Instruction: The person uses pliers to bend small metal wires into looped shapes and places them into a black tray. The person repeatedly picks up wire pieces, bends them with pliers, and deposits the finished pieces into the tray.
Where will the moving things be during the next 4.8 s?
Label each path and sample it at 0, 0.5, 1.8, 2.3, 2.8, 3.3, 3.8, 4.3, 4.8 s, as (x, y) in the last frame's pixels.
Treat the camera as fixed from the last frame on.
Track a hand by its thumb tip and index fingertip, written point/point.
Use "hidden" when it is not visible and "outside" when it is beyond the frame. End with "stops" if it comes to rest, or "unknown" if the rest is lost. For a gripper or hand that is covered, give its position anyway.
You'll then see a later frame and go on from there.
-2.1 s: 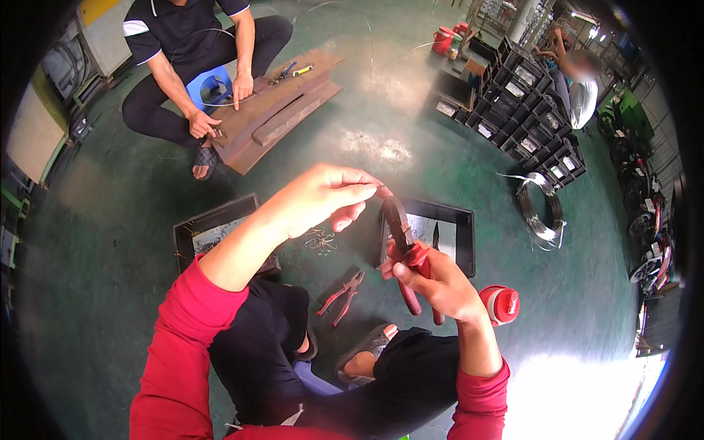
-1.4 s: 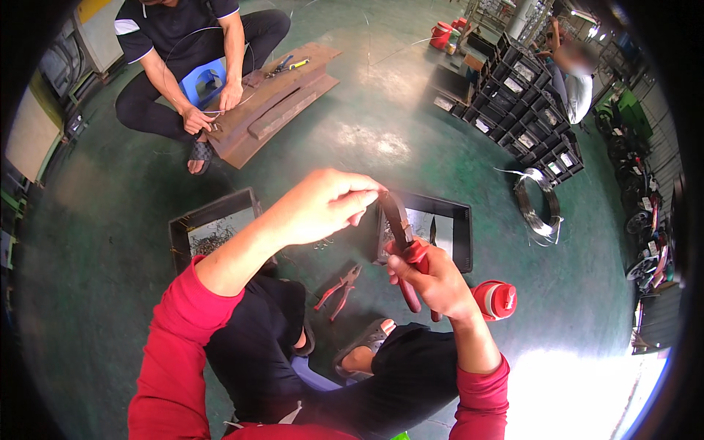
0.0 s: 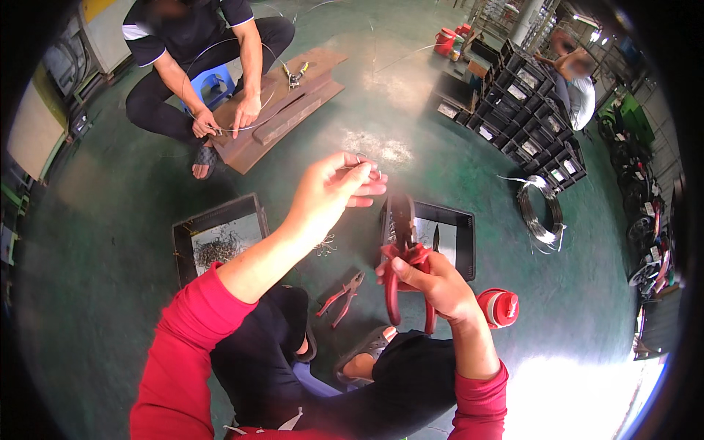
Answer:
red-handled diagonal cutting pliers: (406, 253) (401, 245) (417, 250) (415, 252) (421, 248) (424, 246) (420, 246) (413, 239) (402, 243)
small metal wire piece: (371, 170) (394, 174) (390, 189) (391, 192) (395, 196) (399, 195) (399, 198) (359, 165) (375, 163)
left hand: (366, 164)/(373, 169) (375, 175)/(388, 169) (379, 194)/(394, 190) (380, 197)/(392, 195) (384, 205)/(396, 197) (387, 207)/(398, 203) (383, 210)/(396, 203) (363, 169)/(370, 171) (367, 160)/(371, 161)
right hand: (392, 261)/(384, 258) (390, 249)/(370, 250) (398, 261)/(400, 256) (398, 260)/(399, 253) (401, 252)/(408, 249) (400, 247)/(412, 244) (397, 246)/(414, 242) (396, 247)/(401, 243) (391, 244)/(379, 248)

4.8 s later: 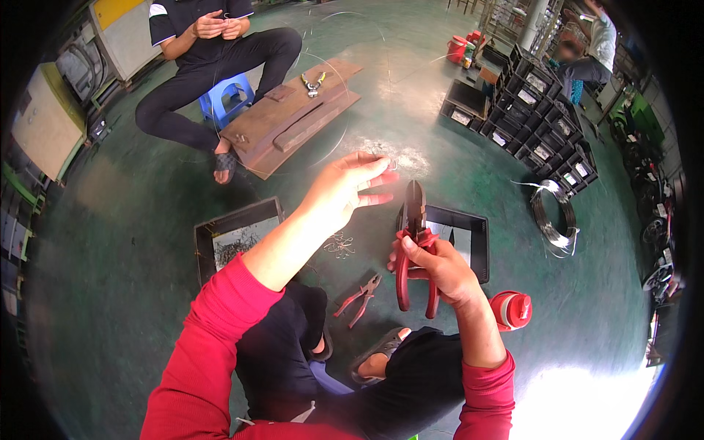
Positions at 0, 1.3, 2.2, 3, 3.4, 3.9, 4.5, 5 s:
red-handled diagonal cutting pliers: (416, 239) (421, 242) (467, 248) (452, 237) (439, 222) (421, 225) stops
red and grey combination pliers: (362, 297) (362, 297) (362, 297) (369, 241) (357, 212) (371, 216) (372, 220) (370, 222)
small metal wire piece: (391, 164) (400, 187) (463, 190) (441, 182) (428, 156) (403, 161) stops
left hand: (383, 161)/(387, 162) (386, 192)/(400, 181) (366, 285)/(346, 266) (369, 262)/(365, 238) (358, 229)/(364, 198) (360, 241)/(361, 218) (368, 243)/(366, 227) (370, 239)/(364, 228)
right hand: (405, 239)/(395, 244) (404, 244)/(404, 244) (454, 242)/(446, 256) (439, 230)/(432, 251) (422, 215)/(418, 233) (401, 220)/(407, 231) stops

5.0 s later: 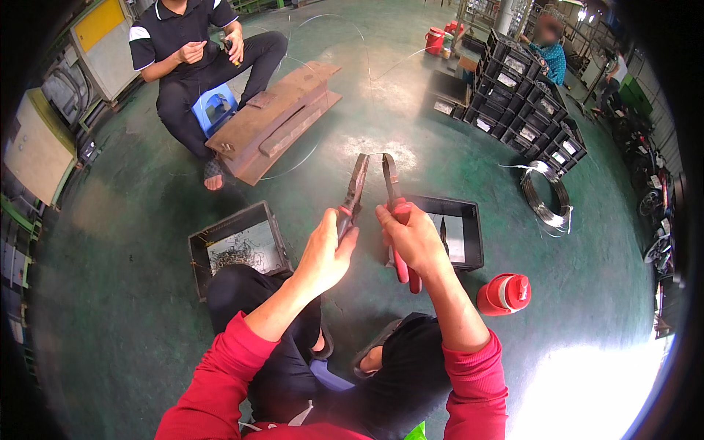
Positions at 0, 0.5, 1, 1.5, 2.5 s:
red-handled diagonal cutting pliers: (398, 211) (396, 213) (395, 215) (403, 216) (419, 218)
red and grey combination pliers: (349, 211) (346, 212) (344, 214) (347, 226) (349, 239)
small metal wire piece: (375, 153) (373, 154) (371, 157) (375, 165) (381, 174)
left hand: (352, 230)/(346, 219) (352, 220)/(343, 221) (348, 219)/(339, 221) (352, 226)/(354, 231) (349, 225)/(366, 240)
right hand: (379, 210)/(392, 218) (378, 207)/(387, 231) (372, 214)/(385, 226) (387, 217)/(404, 219) (406, 219)/(419, 213)

